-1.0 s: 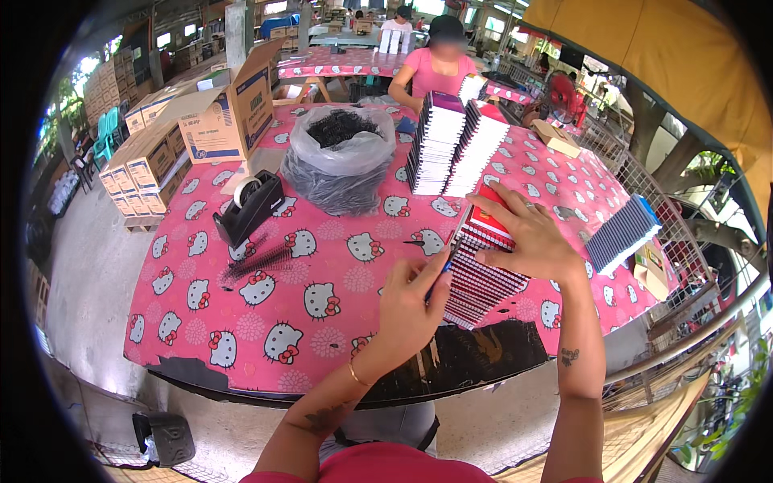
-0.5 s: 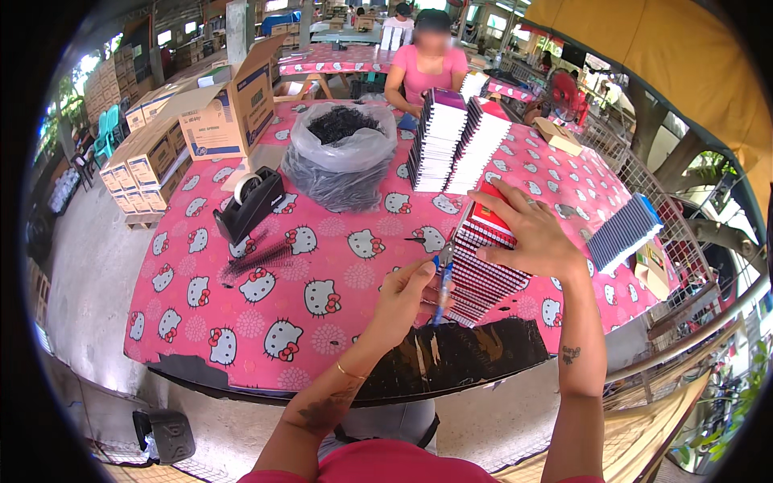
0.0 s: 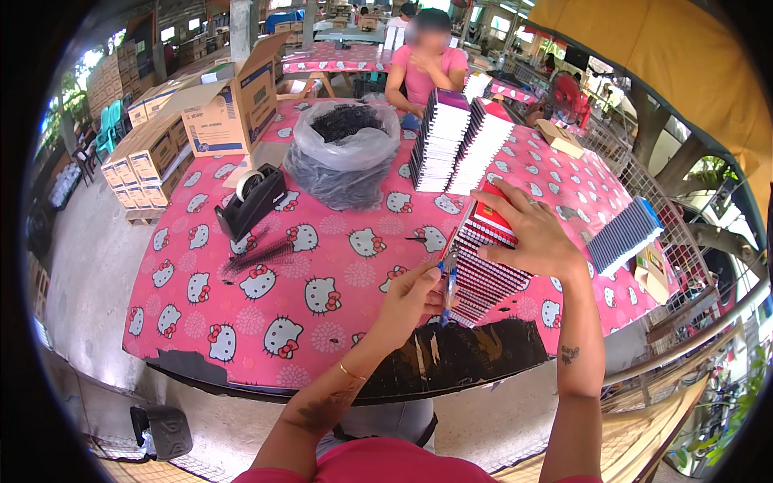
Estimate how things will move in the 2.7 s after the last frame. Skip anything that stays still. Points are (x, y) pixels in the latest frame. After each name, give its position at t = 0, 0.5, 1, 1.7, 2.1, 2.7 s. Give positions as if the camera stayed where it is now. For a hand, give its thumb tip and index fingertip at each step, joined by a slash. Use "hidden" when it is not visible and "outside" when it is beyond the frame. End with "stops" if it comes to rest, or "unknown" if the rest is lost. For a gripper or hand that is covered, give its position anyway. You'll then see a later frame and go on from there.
blue-handled pliers: (449, 280) (441, 279) (443, 288) (431, 284) (431, 288) (435, 298)
left hand: (433, 265)/(448, 272) (435, 274)/(441, 262) (435, 280)/(445, 271) (434, 285)/(430, 269) (434, 286)/(432, 282) (431, 294)/(434, 283)

